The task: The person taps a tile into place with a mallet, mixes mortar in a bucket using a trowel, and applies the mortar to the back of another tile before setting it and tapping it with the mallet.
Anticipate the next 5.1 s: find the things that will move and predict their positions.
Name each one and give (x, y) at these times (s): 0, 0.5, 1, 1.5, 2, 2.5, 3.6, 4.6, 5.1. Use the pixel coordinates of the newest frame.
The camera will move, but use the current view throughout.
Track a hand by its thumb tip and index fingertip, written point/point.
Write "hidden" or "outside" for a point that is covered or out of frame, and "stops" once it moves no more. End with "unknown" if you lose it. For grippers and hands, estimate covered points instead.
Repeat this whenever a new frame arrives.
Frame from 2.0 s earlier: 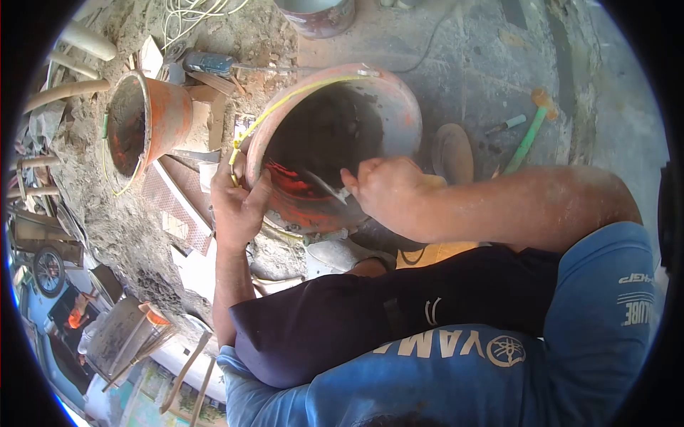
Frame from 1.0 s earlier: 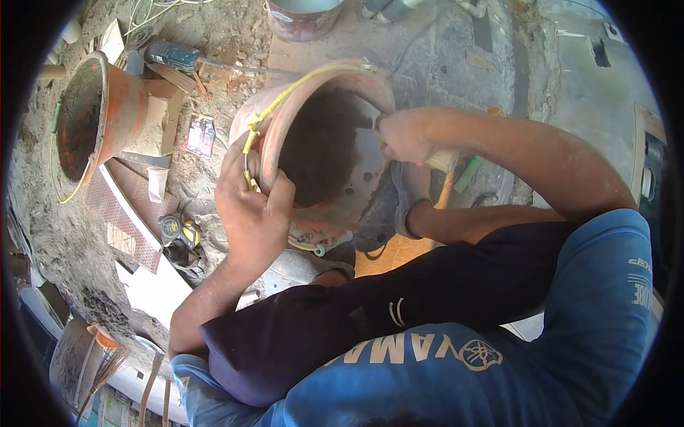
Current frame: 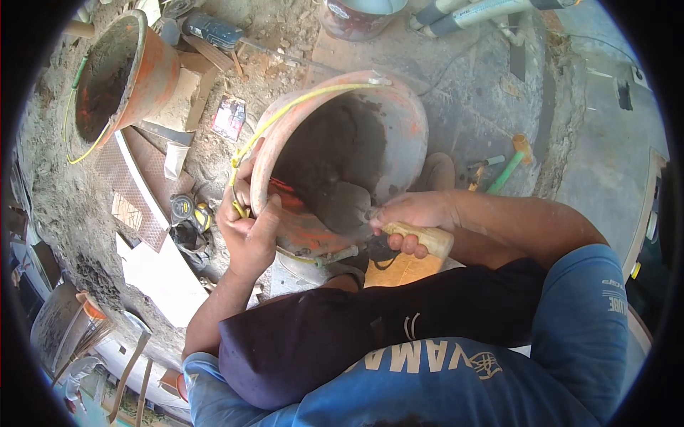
faded orange mortar bucket with yellow handle: (338, 165) (334, 155) (342, 157) (339, 154) (343, 160) (327, 156) (296, 147) (300, 161) (303, 153)
steel trowel with wooden handle: (366, 216) (357, 161) (369, 159) (358, 150) (337, 159) (365, 157) (324, 156) (345, 164) (354, 115)
left hand: (272, 199)/(256, 162) (266, 193)/(255, 162) (273, 191)/(265, 161) (264, 178)/(256, 142) (261, 175)/(260, 141) (243, 170)/(243, 147) (235, 161)/(233, 144) (240, 164)/(233, 157) (236, 157)/(218, 147)
right hand: (373, 228)/(382, 238) (376, 211)/(378, 186) (394, 211)/(390, 186) (390, 190)/(385, 170) (376, 188)/(369, 167) (393, 183)/(391, 160) outside (369, 180)/(377, 147) (428, 165)/(423, 127)

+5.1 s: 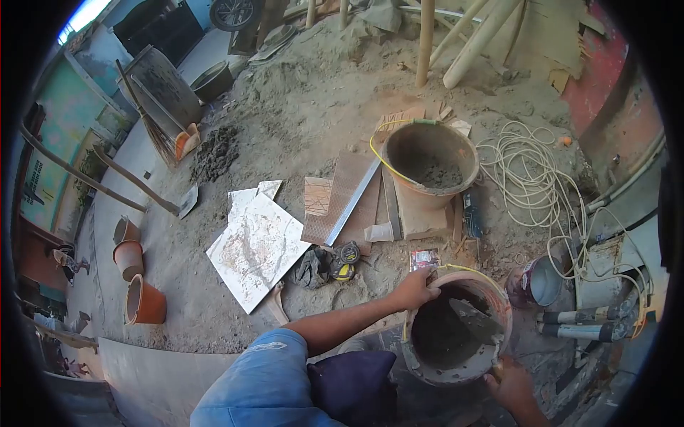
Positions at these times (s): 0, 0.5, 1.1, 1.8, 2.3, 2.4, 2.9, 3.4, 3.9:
faded orange mortar bucket with yellow handle: (457, 326) (450, 323) (445, 323) (449, 324) (463, 330) (469, 336) stops
steel trowel with wooden handle: (488, 334) (475, 369) (466, 383) (473, 373) (543, 391) (544, 380) (494, 360) (451, 368) (448, 368)
left hand: (437, 292)/(432, 276) (424, 289)/(419, 279) (417, 282)/(414, 278) (417, 286)/(414, 282) (439, 302)/(433, 297) (449, 312)/(444, 306) (456, 319)/(452, 315) (444, 318)/(439, 314) (444, 312)/(439, 308)
right hand: (491, 380)/(505, 363) (477, 393)/(489, 381) (477, 396)/(482, 390) (471, 394)/(474, 405) (533, 412)/(542, 415) (542, 400)/(552, 401) (488, 380)/(494, 387) (451, 383)/(456, 390) (454, 384)/(461, 377)

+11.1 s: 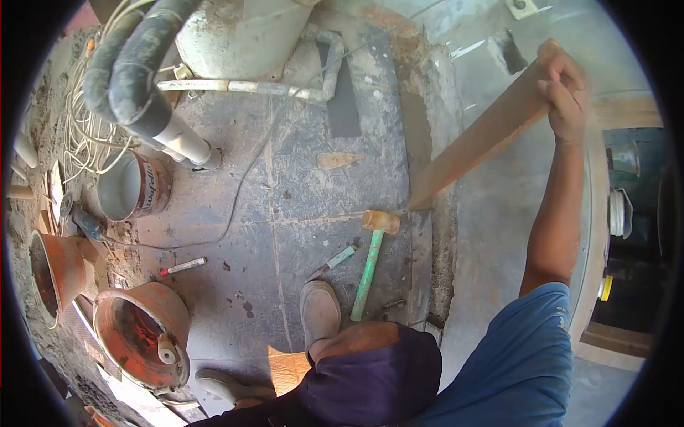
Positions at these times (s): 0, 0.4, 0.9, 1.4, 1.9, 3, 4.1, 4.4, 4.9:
steel trowel with wooden handle: (165, 348) (165, 348) (165, 348) (165, 348) (145, 329) (153, 348) (70, 338) (106, 329) hidden
long brown tile with honeycomb back: (483, 136) hidden outside (119, 412) (118, 397) (127, 397) (97, 426) (93, 413) (98, 411)

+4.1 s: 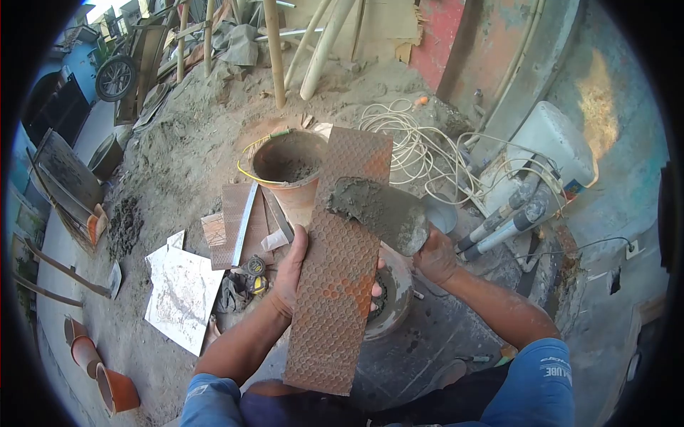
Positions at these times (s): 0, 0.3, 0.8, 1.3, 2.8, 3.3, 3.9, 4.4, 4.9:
steel trowel with wooden handle: (406, 224) (441, 257) (422, 203) (400, 186) (426, 138) (411, 163) (378, 256) (361, 284) (391, 313)
long brown tile with honeycomb back: (340, 262) (330, 254) (320, 261) (316, 267) (327, 261) (324, 260) (316, 263) (286, 226) (269, 218)
left hand: (294, 221)/(366, 234) (287, 226)/(354, 235) (278, 244)/(342, 248) (273, 258)/(345, 264) (273, 254)/(347, 262) (272, 249)/(343, 256) (273, 243)/(331, 245) (250, 198)/(295, 189) (226, 194)/(265, 179)
right hand: (411, 242)/(421, 223) (446, 270)/(451, 253) (455, 241)/(461, 223) (422, 205)/(439, 199) (445, 153)/(456, 150) (434, 172)/(444, 169) (397, 252)/(425, 264) (377, 287)/(396, 288) (407, 315)/(422, 317)

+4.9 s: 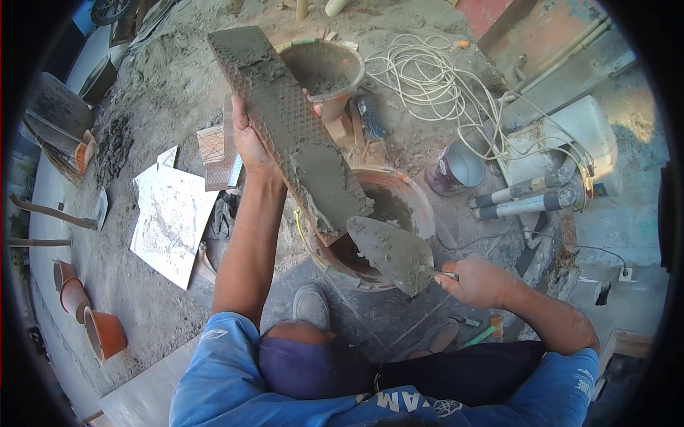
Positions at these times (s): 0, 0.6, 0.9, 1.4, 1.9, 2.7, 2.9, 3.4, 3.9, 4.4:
steel trowel with wooden handle: (419, 269) (413, 273) (447, 250) (404, 184) (414, 103) (422, 68) (464, 46) (429, 124) (408, 145) (414, 147)
long brown tile with honeycomb back: (291, 133) (283, 131) (294, 139) (325, 152) (333, 170) (343, 176) (344, 164) (352, 165) (348, 174) (341, 174)
left hand: (237, 99)/(293, 83) (231, 101)/(271, 81) (222, 110)/(284, 84) (264, 125)/(330, 106) (275, 143)/(348, 140) (298, 165)/(360, 159) (292, 169)/(362, 163) (293, 157)/(369, 158) (282, 153)/(361, 147) (289, 146)/(362, 146)
right hand: (441, 277)/(452, 280) (432, 287)/(440, 293) (468, 269)/(484, 268) (431, 197)/(445, 192) (441, 115)/(455, 115) (450, 85)/(464, 89) (478, 68)/(489, 74) (460, 140)/(479, 142) (440, 159)/(459, 157) (448, 151)/(463, 147)

